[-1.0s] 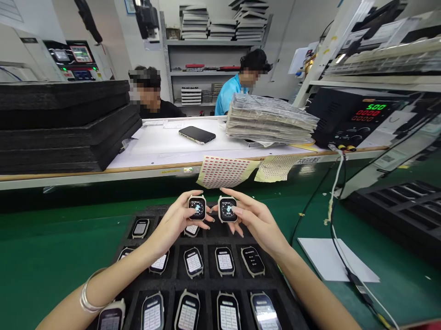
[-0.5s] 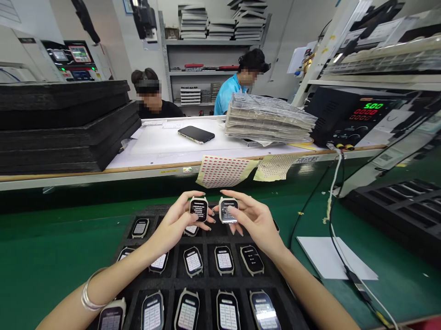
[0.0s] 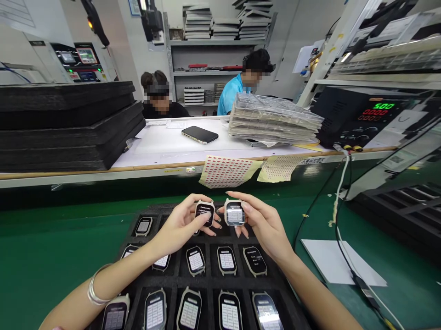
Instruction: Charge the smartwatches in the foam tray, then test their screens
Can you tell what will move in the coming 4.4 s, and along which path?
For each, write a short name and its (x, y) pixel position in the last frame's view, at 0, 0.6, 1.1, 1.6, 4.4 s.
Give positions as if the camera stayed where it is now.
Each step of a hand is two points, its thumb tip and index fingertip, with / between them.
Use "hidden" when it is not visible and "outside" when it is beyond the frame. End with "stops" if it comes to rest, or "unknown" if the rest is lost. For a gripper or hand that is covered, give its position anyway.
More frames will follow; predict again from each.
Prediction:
silver square smartwatch: (235, 213) (233, 214) (233, 217) (239, 235) (216, 278)
left hand: (213, 213)/(213, 202) (209, 209)/(210, 202) (201, 214)/(206, 196) (204, 222)/(210, 201) unknown
right hand: (241, 202)/(228, 193) (235, 207)/(226, 195) (238, 211)/(227, 197) (243, 227)/(231, 215) (213, 322)/(206, 243)

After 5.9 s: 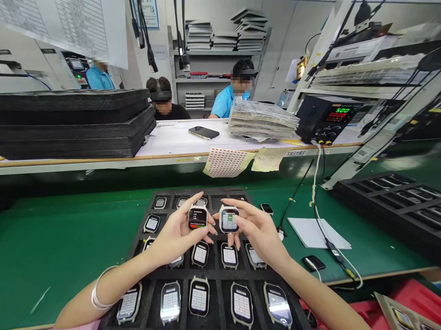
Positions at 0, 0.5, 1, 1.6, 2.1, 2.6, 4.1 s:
silver square smartwatch: (198, 217) (197, 220) (202, 217) (219, 203) (220, 203) (221, 204) hidden
silver square smartwatch: (229, 219) (227, 222) (234, 210) (244, 204) (244, 202) (244, 202) hidden
silver square smartwatch: (201, 202) (201, 202) (201, 202) (201, 203) (201, 203) (211, 182) (217, 199)
left hand: (210, 226)/(206, 192) (210, 222)/(206, 195) (215, 230)/(201, 190) (227, 216)/(226, 201) (181, 208)/(185, 202) (186, 200)/(187, 193) (191, 207)/(195, 191)
right hand: (233, 216)/(224, 200) (230, 232)/(221, 202) (233, 218)/(229, 193) (242, 210)/(237, 200) (197, 207)/(201, 202) (211, 180)/(206, 181) (220, 197)/(215, 182)

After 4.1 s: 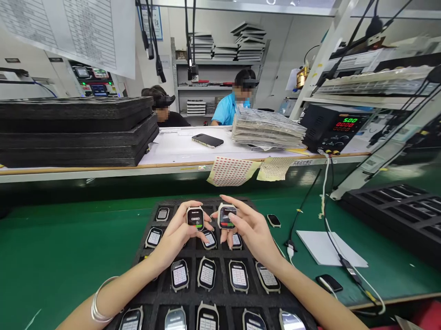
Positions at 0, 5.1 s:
silver square smartwatch: (195, 218) (152, 216)
silver square smartwatch: (227, 216) (221, 227)
left hand: (198, 224)/(201, 205) (191, 226)/(181, 187)
right hand: (230, 214)/(222, 195) (223, 230)/(215, 205)

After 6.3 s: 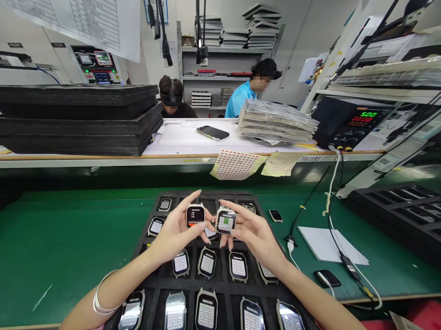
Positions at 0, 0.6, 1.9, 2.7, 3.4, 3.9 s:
silver square smartwatch: (196, 216) (195, 218) (189, 203) stops
silver square smartwatch: (225, 221) (225, 221) (206, 201) stops
silver square smartwatch: (156, 226) (156, 226) hidden (156, 221) (156, 218) (167, 203)
silver square smartwatch: (165, 204) (165, 204) hidden (159, 200) (160, 184) (188, 216)
left hand: (208, 222)/(203, 189) (209, 224)/(204, 192) (201, 182)/(200, 179) (147, 228)/(152, 217) (153, 226)/(158, 211) (171, 210)/(175, 203)
right hand: (229, 226)/(221, 199) (226, 232)/(220, 201) (136, 248)/(119, 221) (166, 205)/(166, 201) (166, 191)/(165, 183) (192, 231)/(190, 209)

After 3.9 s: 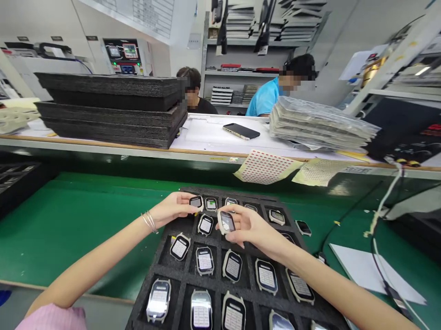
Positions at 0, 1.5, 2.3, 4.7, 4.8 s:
silver square smartwatch: (196, 203) (204, 207) (217, 224) (184, 217) (214, 215)
silver square smartwatch: (227, 222) (247, 226) (268, 229) (273, 227) (272, 228)
left hand: (201, 210)/(203, 203) (208, 206)/(213, 197) (220, 228)/(225, 200) (205, 235)/(199, 193) (228, 227)/(226, 196)
right hand: (225, 237)/(220, 212) (248, 215)/(236, 207) (259, 225)/(249, 209) (262, 235)/(256, 201) (263, 235)/(256, 201)

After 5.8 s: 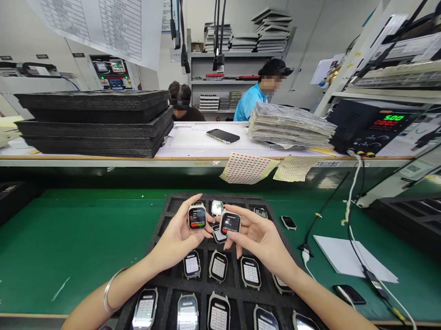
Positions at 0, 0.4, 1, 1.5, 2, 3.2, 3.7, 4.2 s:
silver square smartwatch: (197, 217) (198, 221) (195, 217) (170, 217) (166, 218) hidden hidden (171, 225)
silver square smartwatch: (230, 223) (232, 228) (227, 229) (206, 215) (176, 202) (179, 205) stops
silver square smartwatch: (192, 227) (192, 227) (192, 227) (192, 227) (192, 227) (193, 229) (197, 201) (209, 216)
silver square smartwatch: (219, 235) (219, 235) (219, 235) (219, 235) (219, 235) (220, 229) (232, 215) (238, 222)
left hand: (209, 229)/(203, 195) (208, 228)/(207, 205) (207, 227)/(198, 196) (185, 227)/(178, 196) (174, 227)/(176, 212) (188, 234)/(197, 225) (204, 212)/(204, 192) (211, 232)/(218, 201)
right hand: (229, 231)/(224, 205) (235, 222)/(226, 211) (228, 238)/(221, 211) (206, 225)/(201, 198) (173, 209)/(171, 196) (222, 240)/(216, 224) (225, 224)/(227, 205) (238, 217)/(232, 210)

